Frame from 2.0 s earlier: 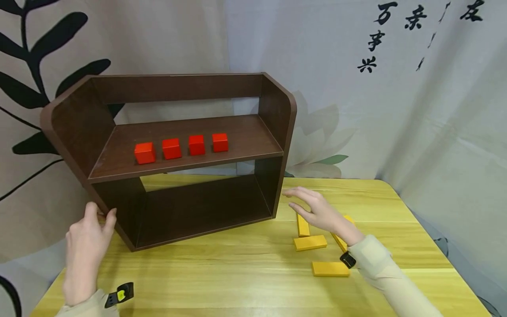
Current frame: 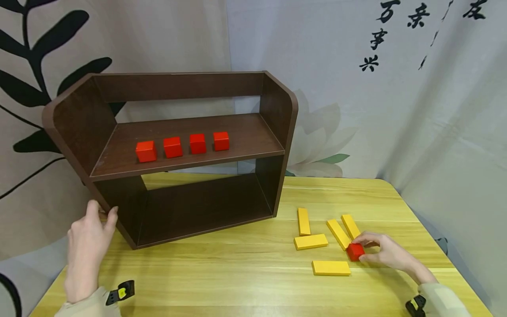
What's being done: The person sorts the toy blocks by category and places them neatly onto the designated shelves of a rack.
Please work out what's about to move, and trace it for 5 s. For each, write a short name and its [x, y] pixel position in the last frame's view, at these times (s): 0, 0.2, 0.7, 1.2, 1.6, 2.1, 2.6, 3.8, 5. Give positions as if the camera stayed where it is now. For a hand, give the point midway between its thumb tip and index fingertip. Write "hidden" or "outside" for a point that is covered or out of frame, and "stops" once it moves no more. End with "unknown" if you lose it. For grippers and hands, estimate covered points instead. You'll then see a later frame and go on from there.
red cube block: [356, 252] [355, 249] [346, 232] [338, 217] [332, 203] [319, 186] [308, 173] [277, 155] [250, 143]
right hand: [350, 251] [349, 247] [341, 232] [334, 218] [328, 204] [315, 188] [304, 175] [273, 156] [247, 146]

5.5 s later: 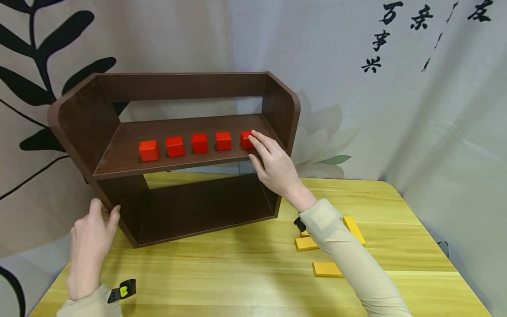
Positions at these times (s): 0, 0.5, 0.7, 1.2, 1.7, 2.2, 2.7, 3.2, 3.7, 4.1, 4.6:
flat yellow block: [307, 244] [307, 244] [307, 244] [307, 244] [307, 244] [307, 244] [307, 244] [307, 244] [312, 241] [310, 240] [302, 232]
right hand: [244, 146] [242, 146] [244, 146] [241, 145] [254, 152] [271, 168] [298, 217] [312, 240] [311, 242] [310, 240] [303, 233]

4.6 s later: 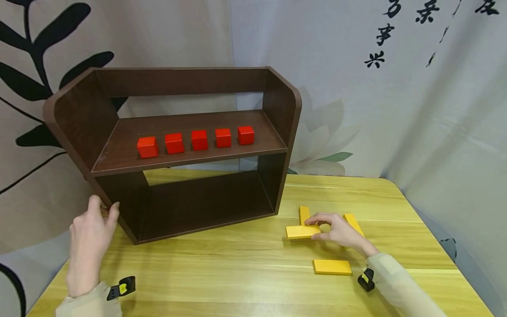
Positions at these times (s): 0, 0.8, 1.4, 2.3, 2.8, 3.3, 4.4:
flat yellow block: [303, 232] [282, 217] [265, 216] [231, 214] [215, 214] [202, 221] [192, 224]
right hand: [303, 230] [283, 218] [265, 218] [230, 217] [214, 217] [200, 222] [191, 237]

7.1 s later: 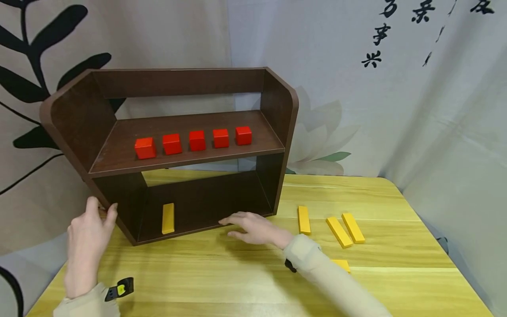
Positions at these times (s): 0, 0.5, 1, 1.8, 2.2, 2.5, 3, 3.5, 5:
flat yellow block: [303, 220] [303, 220] [303, 220] [303, 224] [303, 225] [297, 225] [292, 223] [287, 220] [235, 215]
right hand: [220, 228] [265, 215] [295, 207] [298, 216] [299, 217] [298, 222] [294, 219] [288, 218] [238, 214]

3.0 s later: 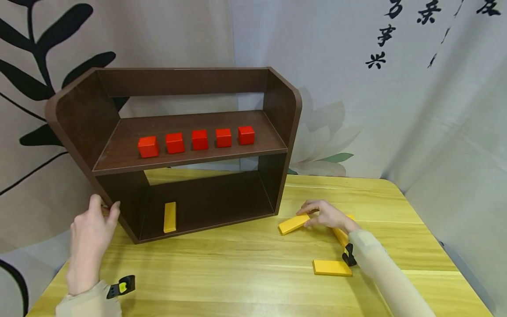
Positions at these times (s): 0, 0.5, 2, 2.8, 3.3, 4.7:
flat yellow block: [294, 224] [288, 221] [237, 215] [213, 221] [203, 219] [194, 218]
right hand: [295, 219] [289, 218] [240, 213] [215, 218] [206, 219] [200, 236]

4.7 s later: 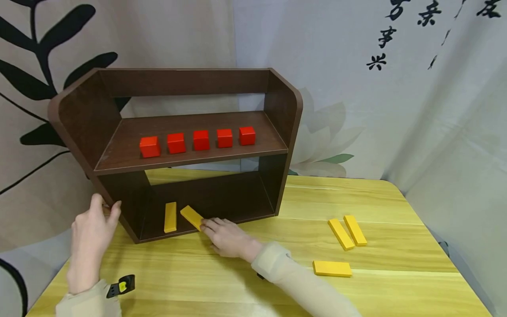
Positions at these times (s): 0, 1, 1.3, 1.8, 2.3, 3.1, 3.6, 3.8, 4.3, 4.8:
right hand: [200, 236] [185, 237] [186, 237] [196, 234] [224, 230] [271, 227] [298, 243] [311, 252] [329, 268] [327, 267]

